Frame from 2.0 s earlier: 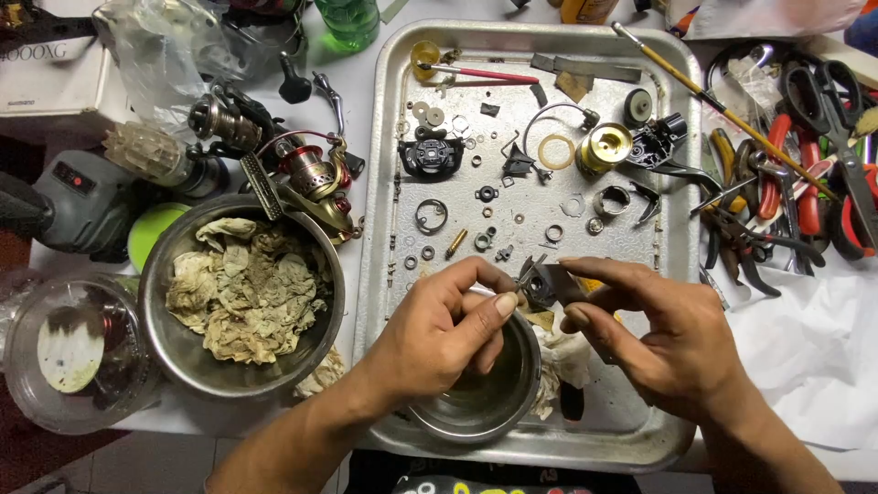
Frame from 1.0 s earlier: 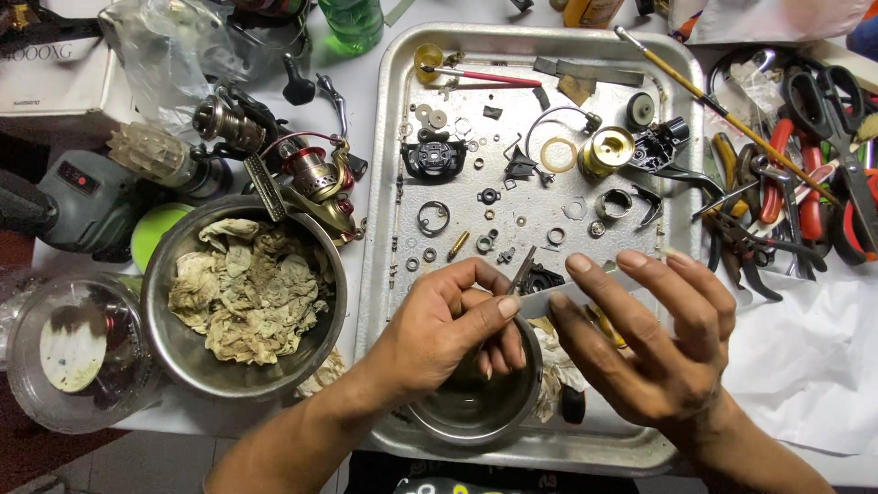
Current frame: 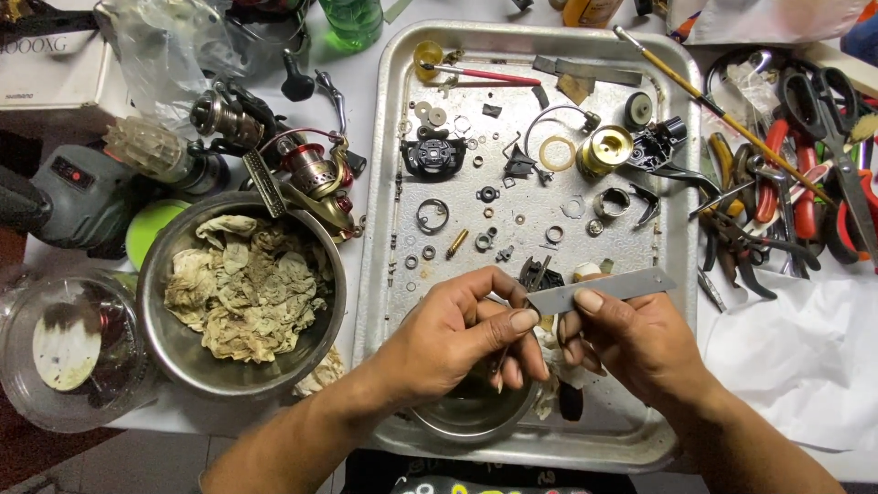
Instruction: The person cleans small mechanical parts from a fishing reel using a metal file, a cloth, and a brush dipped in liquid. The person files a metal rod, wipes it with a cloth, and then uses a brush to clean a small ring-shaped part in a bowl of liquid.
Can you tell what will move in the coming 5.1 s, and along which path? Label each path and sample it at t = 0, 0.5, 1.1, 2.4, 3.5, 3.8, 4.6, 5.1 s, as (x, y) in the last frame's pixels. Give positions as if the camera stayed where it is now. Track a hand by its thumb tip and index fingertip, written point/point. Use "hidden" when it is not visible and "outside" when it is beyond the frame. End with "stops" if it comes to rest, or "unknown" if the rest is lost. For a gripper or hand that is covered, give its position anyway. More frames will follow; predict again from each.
right hand: (584, 297)/(573, 322) (582, 295)/(571, 329) (581, 293)/(568, 336) (579, 296)/(567, 343) (578, 286)/(562, 336) (577, 290)/(564, 337) (576, 291)/(563, 332) (581, 284)/(573, 328)

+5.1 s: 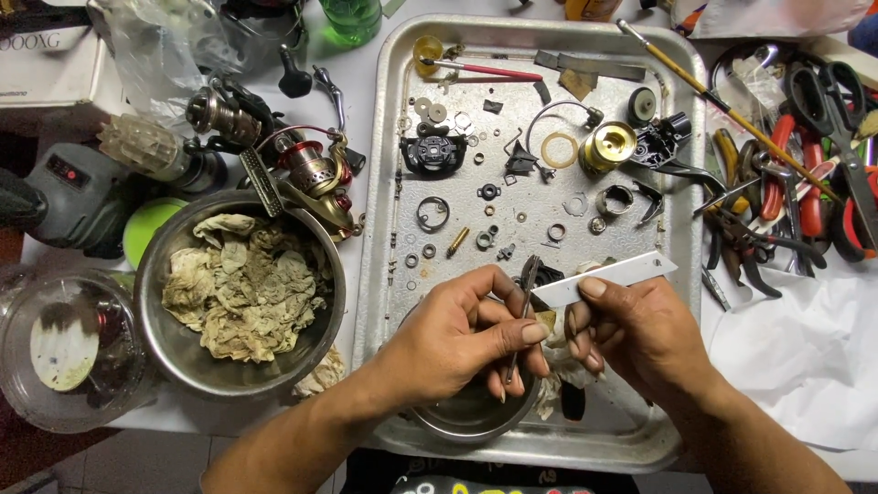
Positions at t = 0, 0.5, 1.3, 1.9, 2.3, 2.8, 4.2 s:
flat metal file blade: (604, 279) (604, 279) (617, 264) (618, 275) (601, 286) (599, 282) (611, 276)
right hand: (583, 281)/(575, 327) (585, 282)/(577, 328) (603, 262)/(581, 302) (602, 278)/(591, 319) (582, 295)/(578, 333) (583, 287)/(575, 330) (594, 280)/(578, 326)

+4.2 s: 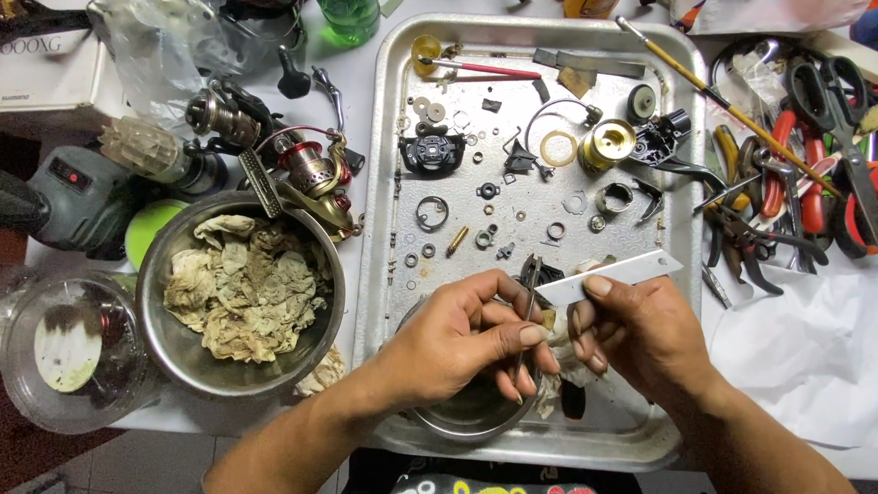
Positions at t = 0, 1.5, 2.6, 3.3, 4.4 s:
flat metal file blade: (609, 277) (614, 272) (653, 241) (753, 211) (801, 198)
thin metal rod: (527, 320) (531, 320) (525, 320) (513, 305) (515, 307)
left hand: (536, 333)/(533, 326) (541, 334)/(545, 336) (533, 330)/(537, 328) (522, 319)/(526, 313) (525, 321)/(526, 316)
right hand: (592, 281)/(577, 327) (597, 273)/(585, 318) (629, 242)/(600, 277) (715, 209)/(727, 265) (774, 188)/(751, 249)

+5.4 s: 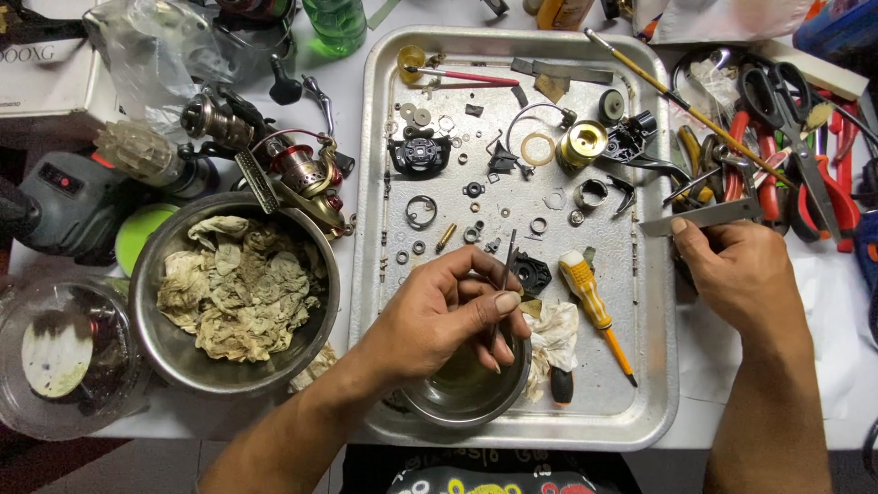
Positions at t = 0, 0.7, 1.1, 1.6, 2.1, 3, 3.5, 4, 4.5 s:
flat metal file blade: (701, 217) (729, 203) (706, 201) (707, 216) stops
thin metal rod: (503, 288) (506, 288) (507, 288) (507, 290) (507, 290) (502, 284) (504, 286) (516, 302) hidden
stained white cloth: (550, 340) (550, 340) (550, 340) (550, 340) (550, 340) (550, 340) (539, 345) (560, 315) (523, 299)
left hand: (511, 302)/(513, 294) (516, 302)/(516, 296) (517, 303)/(516, 296) (517, 302)/(517, 296) (518, 303)/(517, 297) (512, 298)/(511, 292) (513, 299)/(516, 294) (517, 318)/(515, 313) (500, 313)/(502, 306)
right hand: (675, 222)/(704, 280) (700, 209)/(705, 253) (681, 204)/(691, 245) (680, 223)/(701, 263) (679, 228)/(713, 272) (827, 193)/(815, 198) (546, 349)/(570, 341) (630, 320)/(629, 315) (522, 298)/(539, 301)

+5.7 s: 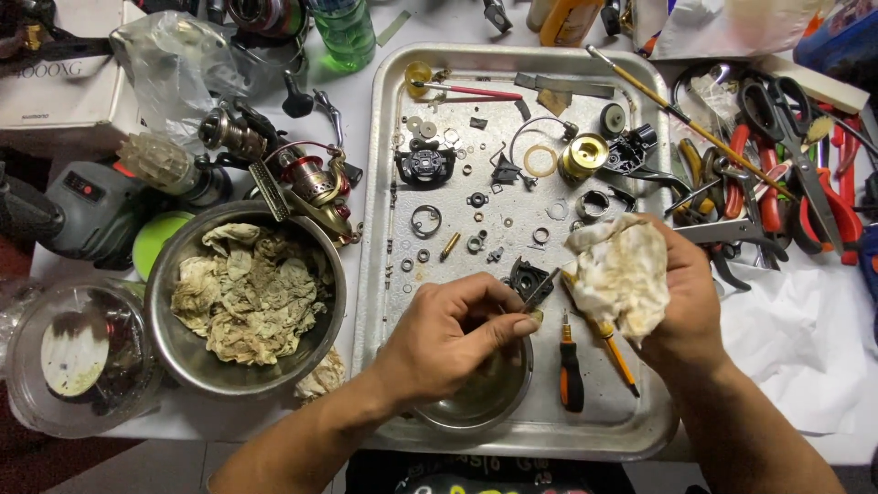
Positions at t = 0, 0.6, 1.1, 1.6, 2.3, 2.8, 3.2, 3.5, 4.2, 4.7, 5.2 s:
stained white cloth: (619, 274) (554, 328) (540, 325) (556, 340) (564, 317) (559, 314) (553, 312) (552, 319) (552, 337) (583, 288) (559, 300)
left hand: (527, 332)/(526, 322) (539, 337)/(529, 329) (516, 338)/(517, 324) (530, 346)/(537, 341) (519, 313)/(530, 330) (516, 303)/(528, 321) (516, 303)/(519, 322) (519, 310)/(518, 325) (531, 327)/(523, 343) (526, 321)/(520, 334) (526, 318)/(516, 329)
right hand: (596, 270)/(600, 234) (557, 317)/(542, 299) (563, 317)/(557, 311) (574, 318)/(557, 309) (570, 307)/(547, 278) (554, 305)/(536, 278) (550, 297)/(549, 287) (543, 300)/(539, 302) (538, 312)/(529, 306) (584, 255)/(572, 256) (561, 293)/(569, 269)

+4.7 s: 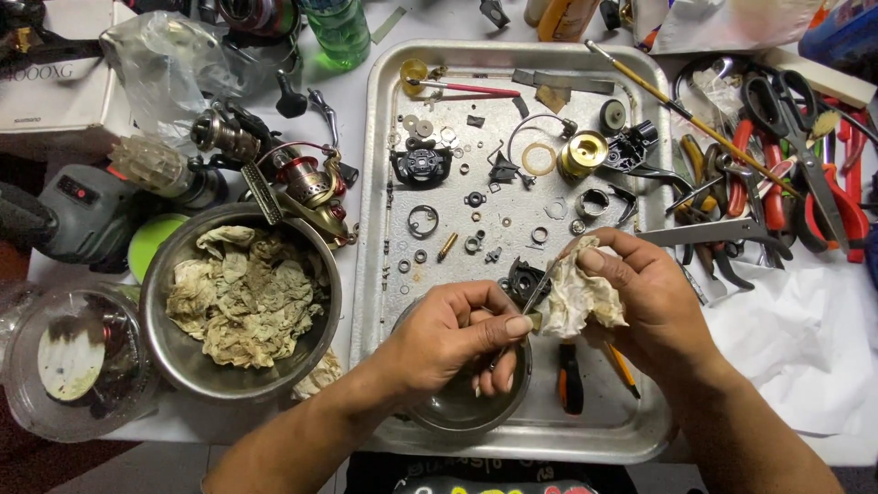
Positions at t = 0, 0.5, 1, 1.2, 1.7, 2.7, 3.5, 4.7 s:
thin metal rod: (523, 314) (519, 307) (528, 331) (532, 327) (530, 316) (535, 327) (529, 318) (561, 321)
stained white cloth: (580, 292) (558, 307) (546, 323) (552, 311) (548, 331) (538, 360) (522, 326) (532, 359)
left hand: (523, 325)/(517, 338) (523, 322)/(513, 333) (532, 334)/(515, 343) (535, 337)/(520, 344) (537, 343)/(517, 340) (534, 350)/(533, 347) (490, 290)/(495, 284) (521, 351)/(508, 310)
right hand: (583, 256)/(571, 257) (559, 296)/(567, 271) (538, 314)/(550, 297) (550, 300)/(563, 282) (541, 318)/(541, 303) (576, 311)/(561, 283) (558, 307)/(553, 306) (610, 303)/(592, 298)

